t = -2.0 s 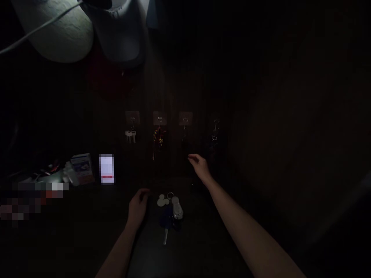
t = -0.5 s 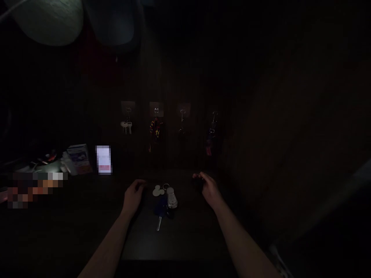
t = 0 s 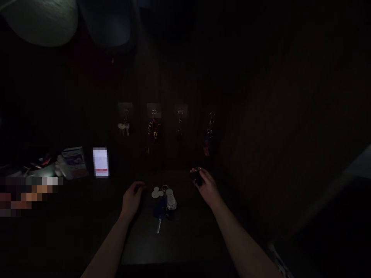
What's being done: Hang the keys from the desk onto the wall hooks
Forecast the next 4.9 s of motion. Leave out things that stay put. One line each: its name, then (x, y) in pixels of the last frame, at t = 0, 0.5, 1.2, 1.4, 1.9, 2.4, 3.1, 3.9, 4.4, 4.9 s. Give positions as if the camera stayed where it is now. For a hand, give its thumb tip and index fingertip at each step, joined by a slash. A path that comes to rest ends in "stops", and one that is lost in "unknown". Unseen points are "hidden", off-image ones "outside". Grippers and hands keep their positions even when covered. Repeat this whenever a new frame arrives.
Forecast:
black key bunch: (197, 178) (191, 161) (180, 128) stops
keys with blue fob: (161, 208) (161, 208) (161, 208) (161, 208) (161, 208) (161, 208) (161, 208) (162, 212) (178, 194) (193, 174)
white Mickey keychain with silver fob: (165, 195) (165, 195) (165, 195) (165, 195) (165, 195) (165, 195) (165, 195) (170, 188) (171, 188) (176, 188)
left hand: (142, 186)/(145, 185) (143, 186)/(146, 185) (143, 186)/(146, 185) (143, 186)/(146, 185) (142, 186)/(145, 185) (142, 187)/(146, 185) (147, 188)/(150, 187) (162, 209)/(165, 208) (160, 198)/(160, 199) (167, 200)/(168, 201)
right hand: (200, 171)/(200, 168) (193, 153)/(192, 152) (180, 120)/(182, 120) (180, 122)/(181, 121) (177, 130)/(183, 122) (184, 159)/(186, 150) (182, 193)/(173, 186) (187, 193)/(176, 192) (181, 192)/(176, 191) (171, 201)/(169, 203)

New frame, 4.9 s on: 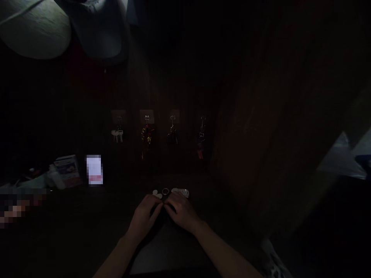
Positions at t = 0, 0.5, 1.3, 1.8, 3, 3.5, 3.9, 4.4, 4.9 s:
keys with blue fob: (187, 177) (201, 158) (201, 138) stops
left hand: (161, 206)/(163, 207) (151, 193)/(154, 193) (154, 194)/(156, 197) (153, 194)/(156, 197) (148, 194)/(151, 190) (160, 198)/(163, 195) (164, 195)/(164, 195) (160, 186)/(163, 186) (170, 176)/(174, 175)
right hand: (165, 207)/(163, 208) (205, 148)/(203, 151) (204, 130)/(204, 133) (201, 146)/(203, 147) (175, 196)/(175, 185) (174, 195)/(172, 191) (174, 193)/(172, 190) (174, 198)/(171, 190) (175, 196)/(174, 182)

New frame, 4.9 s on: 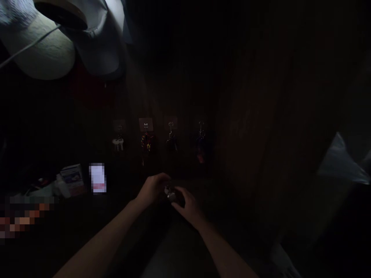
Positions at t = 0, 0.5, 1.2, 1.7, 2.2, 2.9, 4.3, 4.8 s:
white Mickey keychain with silver fob: (170, 194) (173, 161) (171, 147) (172, 147) (168, 146) stops
left hand: (169, 183)/(172, 182) (167, 147)/(171, 148) (170, 131)/(173, 132) (166, 141)/(171, 132) (158, 179)/(163, 168) (143, 212)/(149, 210) (121, 174)/(124, 169) (128, 140)/(112, 137)
right hand: (175, 204)/(174, 189) (179, 195)/(177, 187) (179, 194)/(176, 189) (180, 194)/(176, 189) (179, 194)/(176, 191) (178, 197)/(174, 197) (169, 198)/(166, 194) (174, 201)/(170, 199)

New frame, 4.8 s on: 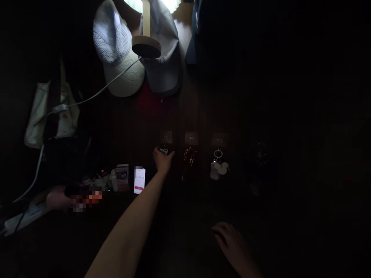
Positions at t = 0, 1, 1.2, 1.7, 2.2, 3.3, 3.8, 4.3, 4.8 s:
small silver keys: (163, 151) (162, 146) (162, 148) (156, 148) hidden hidden hidden hidden hidden
keys with red and gold beaded keychain: (189, 157) (189, 157) (189, 157) (189, 157) (189, 157) (189, 146) hidden hidden hidden
left hand: (172, 152)/(159, 147) (170, 149)/(168, 147) (166, 148)/(165, 146) (159, 146)/(158, 144) (162, 205)/(164, 189) (194, 146)/(196, 150) (194, 190)/(192, 182) (231, 160)/(228, 165) (227, 151)/(231, 157)
right hand: (217, 236)/(210, 231) (173, 151)/(165, 141) (174, 151)/(165, 141) (175, 152)/(166, 141) (199, 144)/(193, 137) (201, 154)/(190, 144) (234, 163)/(227, 153) (237, 171)/(226, 168) (229, 157)/(219, 147)

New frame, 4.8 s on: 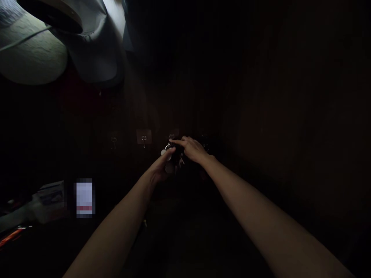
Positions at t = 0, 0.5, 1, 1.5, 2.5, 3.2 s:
keys with blue fob: hidden hidden (201, 158) (199, 153) (181, 183) (163, 224)
white Mickey keychain with silver fob: (168, 159) (148, 202) (150, 245) stops
dark keychain with pink tag: (204, 153) (205, 156) (205, 158) (206, 154) (180, 195) (176, 249)
left hand: (175, 146)/(179, 151) (163, 199)/(160, 202) (204, 163)/(195, 157) (210, 157)/(207, 156) (190, 191)/(187, 190) (121, 253)/(124, 240)
right hand: (180, 151)/(171, 143) (205, 162)/(195, 152) (205, 166)/(203, 155) (220, 150)/(208, 141) (215, 177)/(207, 165) (198, 235)/(189, 230)

